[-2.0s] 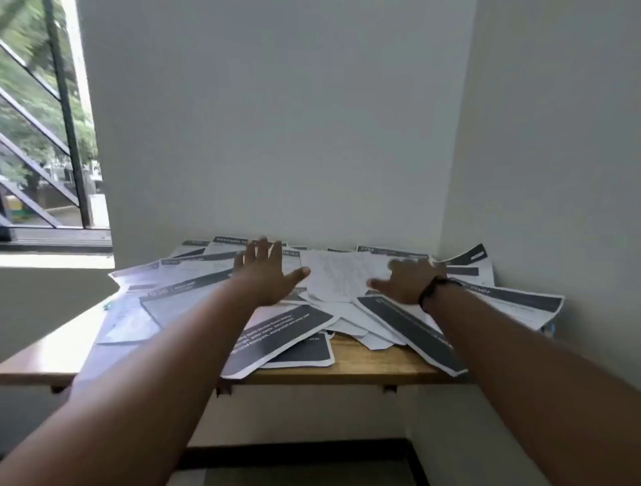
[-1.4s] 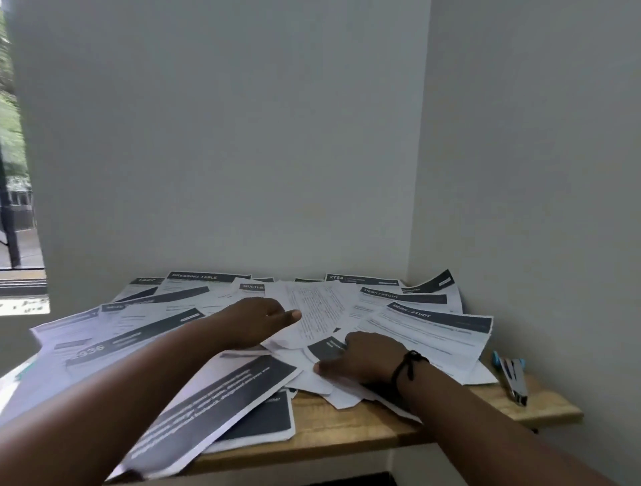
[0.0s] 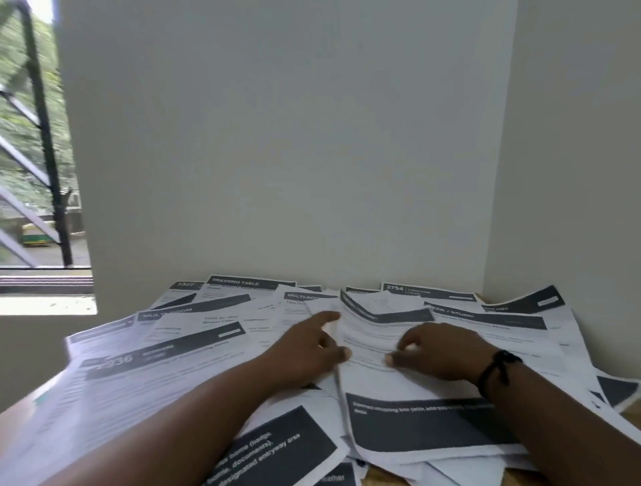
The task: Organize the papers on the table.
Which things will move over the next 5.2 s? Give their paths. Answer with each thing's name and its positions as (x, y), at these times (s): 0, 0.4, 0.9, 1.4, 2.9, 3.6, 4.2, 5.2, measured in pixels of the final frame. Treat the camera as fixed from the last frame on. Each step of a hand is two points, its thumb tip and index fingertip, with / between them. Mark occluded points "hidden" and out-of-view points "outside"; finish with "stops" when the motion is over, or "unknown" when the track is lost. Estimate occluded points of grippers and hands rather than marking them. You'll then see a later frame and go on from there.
Desk/Study shipping label sheet: (416, 381) (444, 383) (445, 329) stops
sheet headed 2936: (170, 386) (170, 386) (170, 386) (186, 433) (218, 346) (166, 400) (262, 446) (325, 384)
Multi-room laundry sheet: (301, 311) (301, 311) (301, 311) (301, 311) (307, 315) (244, 344) (272, 330) (334, 311)
left hand: (349, 350)/(343, 315) (378, 372)/(353, 360) (161, 336)/(124, 335) (146, 381)/(112, 377) (159, 291)/(164, 297) (193, 272)/(210, 298) (208, 286)/(222, 278) (229, 347)/(199, 333)
right hand: (380, 356)/(399, 355) (401, 359)/(449, 349) (373, 346)/(401, 336) (367, 351)/(400, 355) (295, 337)/(301, 346) (208, 405)/(194, 379) (316, 291)/(324, 294) (375, 311)/(382, 320)

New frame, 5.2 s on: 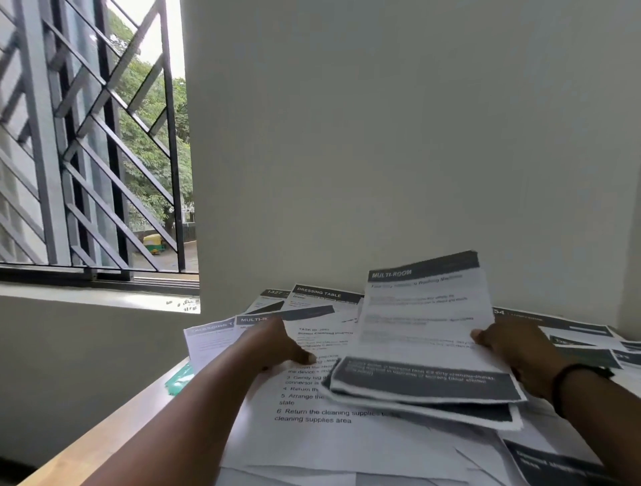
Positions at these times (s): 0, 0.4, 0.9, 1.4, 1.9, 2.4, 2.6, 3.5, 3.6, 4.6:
sheet headed 2936: (421, 411) (425, 425) (460, 447) (414, 433) hidden hidden hidden hidden hidden hidden
Multi-room laundry sheet: (426, 331) (420, 356) (433, 356) (423, 367) hidden hidden hidden hidden hidden hidden
screen cleaning instruction sheet: (316, 386) (310, 375) (322, 350) (333, 327) (370, 366) (406, 370) (406, 373) (397, 371) (400, 391) hidden
half-blank task sheet: hidden hidden (283, 432) (283, 432) (283, 432) (282, 395) (276, 399) (297, 305) (326, 329) (322, 290)
left hand: (319, 357)/(290, 339) (291, 345)/(282, 339) unknown
right hand: (476, 335)/(486, 346) (468, 349)/(470, 353) (468, 348)/(469, 354) (448, 332)/(443, 327) (431, 304)/(413, 321) (445, 342)/(440, 342) (443, 347)/(437, 343) (428, 337)/(421, 327) (422, 337)/(413, 326) (416, 291)/(394, 320)

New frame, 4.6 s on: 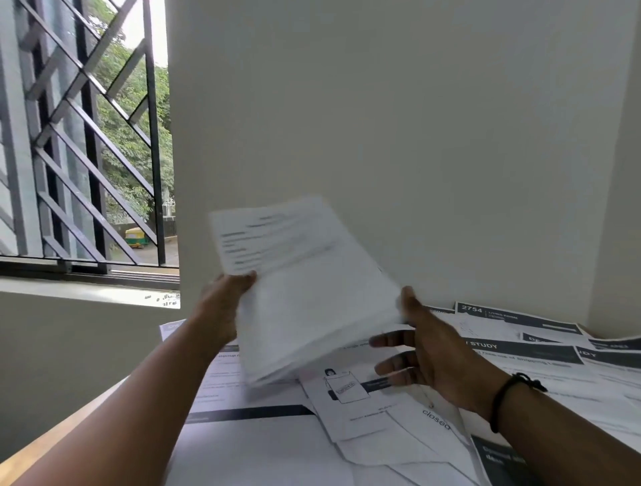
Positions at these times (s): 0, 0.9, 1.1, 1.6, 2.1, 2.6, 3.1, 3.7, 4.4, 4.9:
Desk/Study shipping label sheet: (546, 386) (546, 386) (546, 386) (546, 386) (546, 386) (546, 386) (546, 386) (546, 386) outside (615, 401)
half-blank task sheet: (301, 286) (291, 283) (316, 328) (329, 349) (294, 383) (281, 388) (276, 354) hidden hidden hidden
sheet with a printed table: hidden (421, 325) (432, 329) (415, 327) (375, 339) (362, 329) (344, 295) (346, 346) (379, 382) (373, 382)
left hand: (260, 278)/(261, 270) (247, 286)/(242, 276) (275, 311)/(282, 301) (292, 320)/(303, 313) (320, 313)/(324, 314) (313, 333)/(314, 309) (279, 273)/(289, 268) (302, 333)/(310, 317) (322, 363)/(331, 348) (319, 355)/(329, 343)
right hand: (394, 287)/(373, 316) (386, 367)/(412, 356) (405, 368)/(436, 375) (408, 299)/(412, 323) (325, 369)/(318, 356) (327, 362)/(327, 351) (407, 297)/(412, 290) (414, 338)/(438, 313) (507, 479)/(549, 479) (532, 344)/(530, 354)

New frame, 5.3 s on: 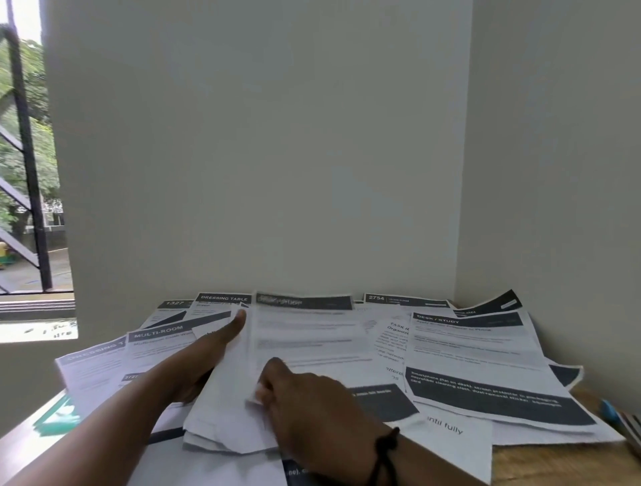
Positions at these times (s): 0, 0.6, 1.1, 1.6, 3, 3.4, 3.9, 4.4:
Desk/Study shipping label sheet: (320, 356) (307, 378) (305, 371) hidden hidden hidden hidden hidden
Desk/Study screen protector sheet: (486, 366) (479, 357) (421, 332) (281, 356) (356, 281) (360, 280) (350, 286) (379, 233)
left hand: (256, 322)/(265, 349) (248, 366)/(258, 350) (246, 362)/(254, 351) (252, 328)/(260, 341) (280, 236)/(284, 238) (303, 266)/(295, 258) (292, 276)/(288, 269) (312, 240)/(306, 236)
right hand: (250, 384)/(261, 379) (412, 405)/(430, 388) (396, 318)/(395, 331) (238, 384)/(271, 396) (374, 266)/(381, 253) (372, 264)/(393, 244) (367, 276)/(369, 274) (398, 256)/(398, 250)

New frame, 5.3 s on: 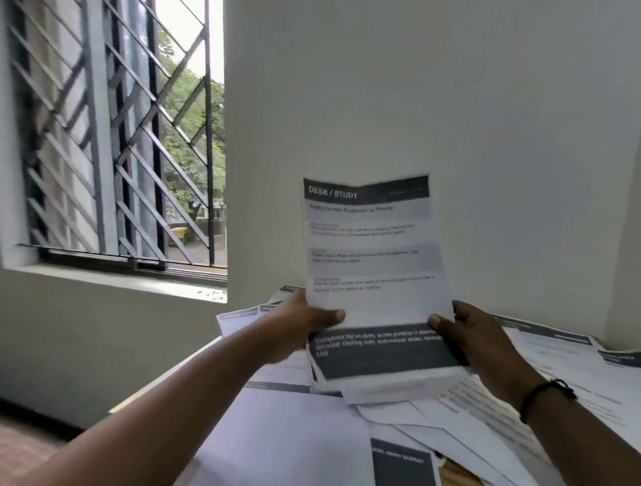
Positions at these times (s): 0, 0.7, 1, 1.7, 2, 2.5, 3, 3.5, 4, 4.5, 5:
Desk/Study screen protector sheet: (379, 279) (92, 396) (92, 435) (80, 425) hidden hidden hidden (126, 394) (104, 401) (110, 402) (117, 402)
bunch of overlapping printed sheets: (280, 376) (280, 376) (274, 378) (280, 382) (286, 349) (280, 350) (277, 344) (279, 334) (279, 341) (275, 337) (277, 336)
left hand: (343, 318)/(346, 302) (15, 428)/(29, 419) (19, 463)/(37, 445) (9, 466)/(67, 403) unknown
right hand: (421, 309)/(421, 307) outside/(188, 416) (244, 430)/(251, 402) (224, 363)/(263, 358) (227, 368)/(259, 350) (238, 363)/(263, 336) (248, 351)/(248, 346) (242, 339)/(253, 331) (245, 340)/(254, 326) (223, 333)/(251, 327) (249, 331)/(258, 321)

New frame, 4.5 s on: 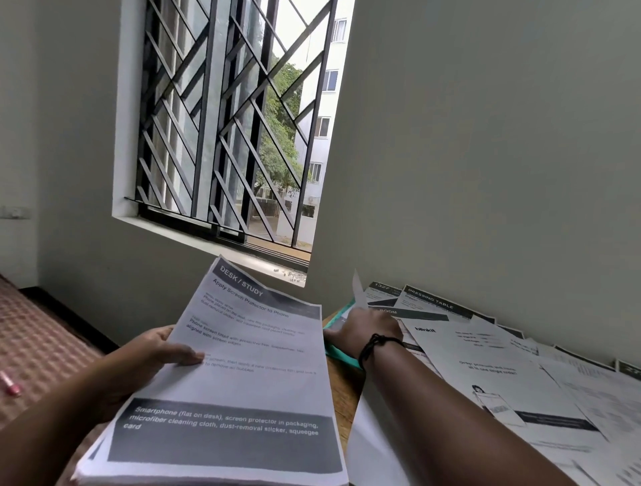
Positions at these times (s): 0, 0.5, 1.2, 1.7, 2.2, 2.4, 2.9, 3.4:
Desk/Study screen protector sheet: (243, 378) (249, 381) (321, 357) (363, 374) (337, 366) stops
bunch of overlapping printed sheets: (386, 341) (390, 341) (470, 354) (492, 361) (485, 363) stops
Blinkit sheet with bag illustration: (491, 381) (491, 381) (491, 381) (491, 381) (491, 381) (491, 381) (508, 394) (485, 392)
right hand: (329, 323)/(354, 322) (354, 327)/(361, 317) (451, 317)/(466, 310) (457, 311)/(465, 309) (636, 222)/(579, 231) (612, 281)/(597, 296) (539, 439)/(531, 417) (530, 452)/(512, 418)

